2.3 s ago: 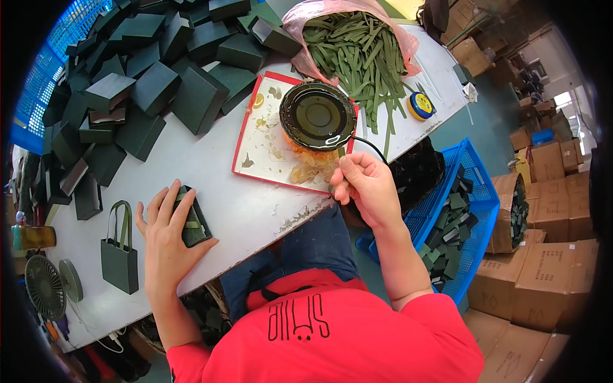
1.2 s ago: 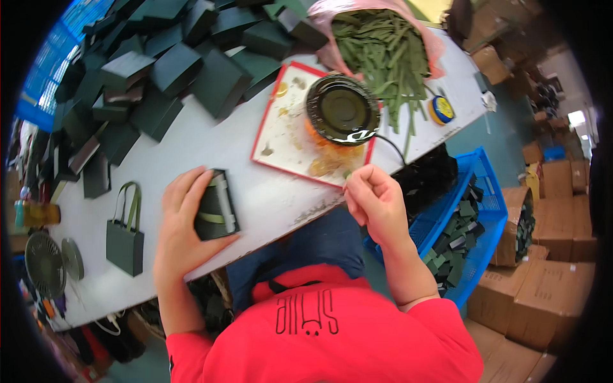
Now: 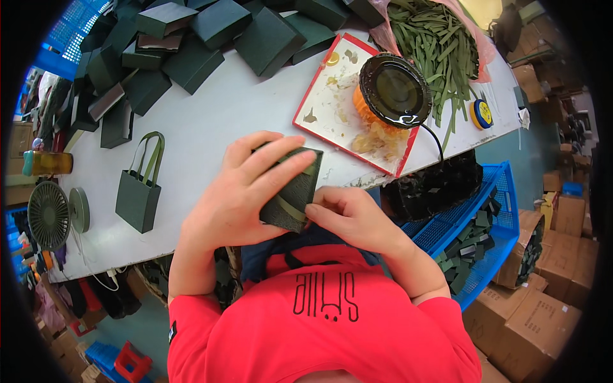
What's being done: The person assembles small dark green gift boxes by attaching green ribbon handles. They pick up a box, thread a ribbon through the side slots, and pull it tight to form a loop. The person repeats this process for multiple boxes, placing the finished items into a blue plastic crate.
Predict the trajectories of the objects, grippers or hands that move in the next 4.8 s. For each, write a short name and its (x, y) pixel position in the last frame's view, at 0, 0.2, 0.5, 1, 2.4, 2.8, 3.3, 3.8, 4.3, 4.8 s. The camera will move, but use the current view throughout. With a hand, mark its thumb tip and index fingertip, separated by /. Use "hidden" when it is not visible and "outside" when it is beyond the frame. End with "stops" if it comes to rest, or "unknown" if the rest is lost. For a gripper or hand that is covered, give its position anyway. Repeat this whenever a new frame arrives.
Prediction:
small dark green gift box: (289, 190) (275, 174) (295, 185) (257, 187) (285, 187) (298, 203) (301, 208) (301, 205) (309, 207) (263, 171)
green ribbon strip: (310, 218) (318, 196) (338, 198) (351, 190) (365, 197) (343, 239) (344, 243) (336, 226) (339, 226) (313, 183)
left hand: (285, 215)/(306, 157) (281, 202)/(286, 136) (293, 215)/(304, 148) (256, 222)/(247, 151) (280, 222)/(290, 156) (295, 230)/(313, 161) (297, 234)/(319, 167) (291, 229)/(322, 174) (298, 231)/(326, 169) (254, 209)/(246, 132)
right hand: (306, 210)/(309, 219) (355, 197)/(345, 199) (326, 203)/(306, 194) (419, 166)/(405, 151) (410, 144)/(399, 154) (336, 196)/(335, 204) (324, 189)/(328, 201) (324, 186)/(320, 199) (327, 187)/(327, 200) (436, 142)/(430, 140)

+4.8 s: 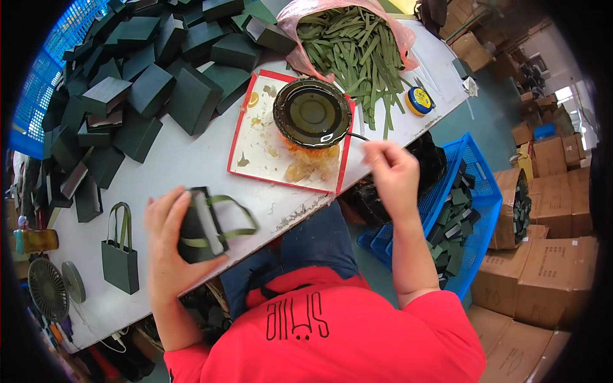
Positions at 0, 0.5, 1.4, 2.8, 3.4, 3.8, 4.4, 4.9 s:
small dark green gift box: (199, 226) (107, 262) (104, 274) stops
small dark green gift box: (104, 165) (104, 165) (119, 162) (178, 200) (182, 212) (182, 212) (224, 236) (231, 242)
green ribbon strip: (253, 222) (119, 208) hidden (113, 212) stops
green ribbon strip: hidden hidden hidden (345, 167) (341, 162) (336, 166) (263, 249) (270, 255)
left hand: (216, 256)/(186, 192) (121, 255)/(89, 238) (132, 170)/(103, 159) (198, 214)/(169, 182) (207, 233)/(191, 206) (203, 237)/(180, 197) (250, 263)/(232, 199) (251, 266)/(247, 212)
right hand: (368, 147)/(363, 146) (396, 155)/(394, 150) (390, 150)/(391, 146) (347, 146)/(342, 152) (341, 142)/(344, 149) (339, 168)/(340, 175) (263, 251)/(274, 254) (263, 255)/(281, 259)

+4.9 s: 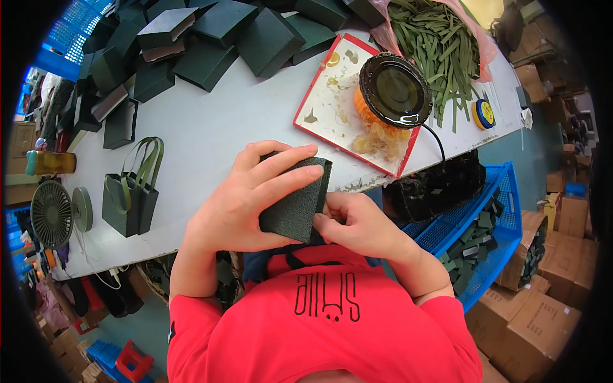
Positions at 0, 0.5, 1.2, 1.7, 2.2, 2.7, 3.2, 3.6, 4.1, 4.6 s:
small dark green gift box: (295, 197) (283, 176) (265, 187) (271, 185) (275, 185) (275, 188) (293, 203) (295, 205) (295, 206) (291, 204)
green ribbon strip: (317, 222) (335, 194) (364, 185) (365, 184) (362, 172) (357, 178) (337, 232) (340, 233) (331, 221) (330, 220)
left hand: (294, 229)/(316, 170) (290, 212)/(295, 138) (273, 222)/(268, 152) (276, 217)/(273, 150) (281, 218)/(282, 153) (281, 223)/(282, 155) (294, 235)/(313, 165) (294, 237)/(316, 173) (287, 238)/(320, 182) (285, 234)/(314, 177)
right hand: (310, 220)/(326, 229) (373, 189)/(362, 190) (413, 164)/(397, 149) (425, 149)/(412, 147) (410, 130)/(402, 141) (408, 144)/(402, 153) (334, 184)/(334, 191) (328, 182)/(331, 193) (324, 188)/(328, 199) (331, 181)/(330, 188)

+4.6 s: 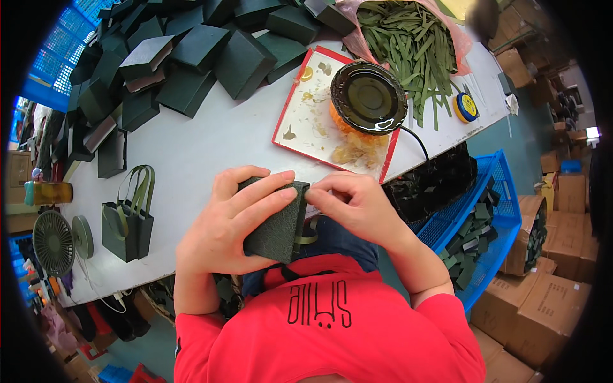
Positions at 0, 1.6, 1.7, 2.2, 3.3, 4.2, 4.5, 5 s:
small dark green gift box: (275, 220) (286, 226) (286, 227) (273, 224) (280, 231) (215, 186) (187, 184) (224, 190)
green ribbon strip: (315, 233) (318, 242) (318, 244) (327, 229) (322, 242) (188, 128) (161, 162) (224, 198)
left hand: (274, 249)/(293, 193) (278, 253)/(307, 205) (276, 257)/(309, 208) (277, 251)/(291, 197) (279, 257)/(300, 206) (190, 184)/(186, 184) (195, 194)/(177, 208) (234, 221)/(231, 168)
right hand: (313, 195)/(313, 201) (309, 205)/(321, 217) (308, 208)/(321, 217) (320, 197)/(316, 210) (306, 207)/(307, 213) (429, 124)/(436, 129) (433, 125)/(435, 126) (440, 124)/(435, 118)

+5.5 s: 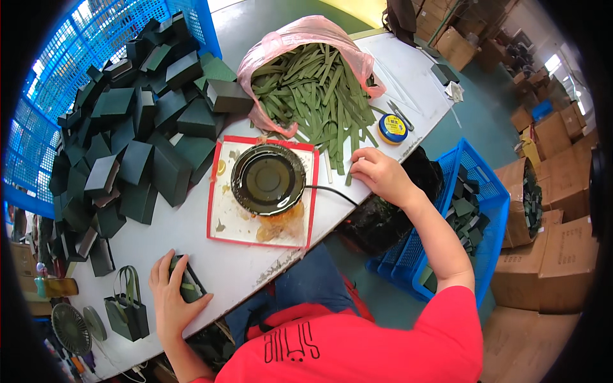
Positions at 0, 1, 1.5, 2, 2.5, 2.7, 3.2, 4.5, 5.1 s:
small dark green gift box: (187, 279) (185, 274) (190, 269) (191, 270) (192, 269) (190, 271) (229, 292) (225, 281) (219, 292)
green ribbon strip: (188, 285) (188, 280) (194, 273) (194, 274) (195, 273) (190, 276) (220, 294) (222, 286) (212, 301)
green ribbon strip: (351, 169) (392, 167) (310, 209) (304, 223) (304, 224) (303, 225) (251, 302) (252, 291) (288, 274)
left hand: (205, 300)/(184, 260) (206, 292)/(182, 254) (210, 287)/(186, 250) (210, 286)/(186, 250) (211, 286)/(186, 250) (213, 288)/(181, 250) (252, 315)/(221, 255) (249, 301)/(218, 249) (248, 313)/(209, 260)
right hand: (356, 175)/(357, 170) (404, 173)/(400, 168) (313, 211)/(312, 213) (297, 203)/(299, 208) (299, 202)/(302, 208) (304, 215)/(306, 221) (252, 304)/(260, 303) (267, 278)/(264, 276) (329, 239)/(310, 227)

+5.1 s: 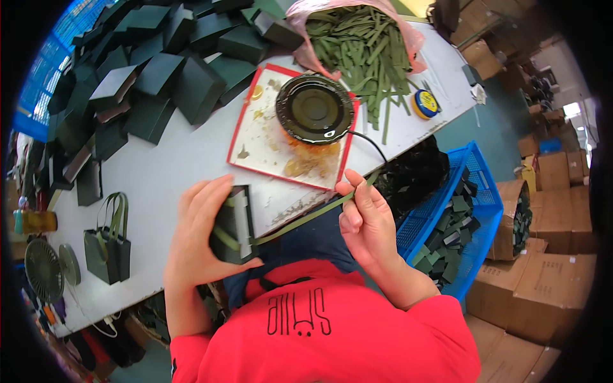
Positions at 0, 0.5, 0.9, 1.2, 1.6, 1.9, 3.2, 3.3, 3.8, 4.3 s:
small dark green gift box: (232, 225) (229, 226) (252, 226) (253, 226) (252, 227) (260, 233) (256, 233) (258, 234) (265, 234) (239, 225)
green ribbon strip: (221, 236) (220, 235) (242, 234) (244, 234) (243, 233) (247, 239) (246, 240) (247, 241) (261, 244) (226, 231)
green ribbon strip: (316, 214) (313, 208) (319, 202) (318, 199) (325, 228) (309, 257) (299, 233) (301, 231) (291, 243) (289, 221)
left hand: (257, 256)/(232, 182) (251, 258)/(226, 185) (270, 256)/(255, 187) (270, 257)/(257, 187) (271, 260)/(256, 185) (279, 273)/(265, 185) (273, 267)/(263, 189) (272, 269)/(264, 191) (273, 263)/(275, 198) (263, 258)/(236, 180)
right hand: (364, 185)/(343, 170) (358, 159)/(346, 159) (350, 140)/(343, 149) (345, 137)/(344, 148) (338, 171)/(336, 178) (297, 212)/(298, 215) (315, 182)/(309, 176) (305, 195)/(303, 189) (286, 205)/(283, 202) (337, 209)/(358, 204)

